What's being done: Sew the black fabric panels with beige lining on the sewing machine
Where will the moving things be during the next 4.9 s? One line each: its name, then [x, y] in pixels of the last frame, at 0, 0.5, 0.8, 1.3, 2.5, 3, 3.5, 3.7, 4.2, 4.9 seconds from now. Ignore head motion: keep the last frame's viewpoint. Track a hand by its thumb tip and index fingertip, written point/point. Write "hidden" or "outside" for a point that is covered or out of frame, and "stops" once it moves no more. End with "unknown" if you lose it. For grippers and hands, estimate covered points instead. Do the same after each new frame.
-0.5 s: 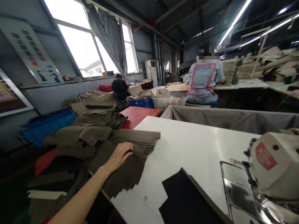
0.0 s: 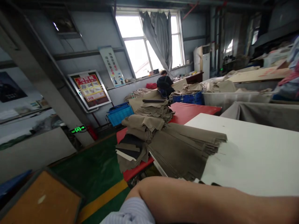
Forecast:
black fabric panel with beige lining: outside outside outside outside outside outside outside [274, 223] outside outside

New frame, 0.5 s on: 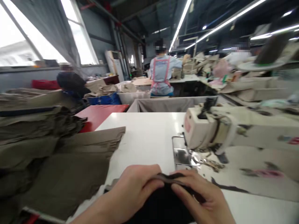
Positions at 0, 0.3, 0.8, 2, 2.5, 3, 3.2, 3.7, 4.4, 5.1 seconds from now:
black fabric panel with beige lining: [159, 204] [169, 203] [169, 207] [162, 191] [159, 182] [151, 174] [148, 173] [150, 172] [152, 170] [148, 168]
left hand: [159, 183]/[155, 190] [177, 180]/[176, 181] [186, 180]/[181, 188] [192, 166]/[188, 166] unknown
right hand: [180, 187]/[177, 188] [192, 183]/[194, 190] [194, 185]/[201, 194] [209, 182]/[199, 178] [201, 165]/[194, 166] [200, 166]/[194, 167] [203, 169]/[195, 167] [204, 186]/[197, 172] [209, 187]/[209, 192] [202, 183]/[197, 186]

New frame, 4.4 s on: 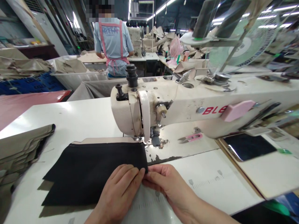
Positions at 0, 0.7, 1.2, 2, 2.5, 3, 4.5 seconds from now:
black fabric panel with beige lining: [96, 172] [95, 167] [99, 150] [105, 188] [107, 184] [110, 180] [118, 180]
left hand: [139, 181]/[146, 172] [132, 151]/[138, 145] [130, 134]/[129, 138] [143, 173]/[137, 160] [133, 166]/[139, 158] [143, 170]/[149, 159] [138, 168]/[134, 153]
right hand: [144, 177]/[144, 181] [144, 169]/[141, 173] [146, 157]/[138, 149] [144, 164]/[138, 157] [143, 160]/[138, 156] [145, 155]/[141, 159] [140, 191]/[137, 186]

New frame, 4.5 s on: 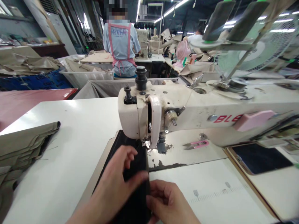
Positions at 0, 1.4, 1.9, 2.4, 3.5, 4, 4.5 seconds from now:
black fabric panel with beige lining: [119, 184] [119, 200] [121, 187] [122, 157] [118, 138] [105, 166] [103, 166]
left hand: [141, 173]/[137, 157] outside [143, 198]/[151, 182] [135, 186]/[142, 186] [127, 145]/[132, 143] [129, 185]/[141, 175] [144, 152]/[144, 155]
right hand: [142, 198]/[138, 191] outside outside [148, 189]/[142, 186] [157, 180]/[150, 159] [145, 173]/[142, 163] [145, 172]/[142, 159]

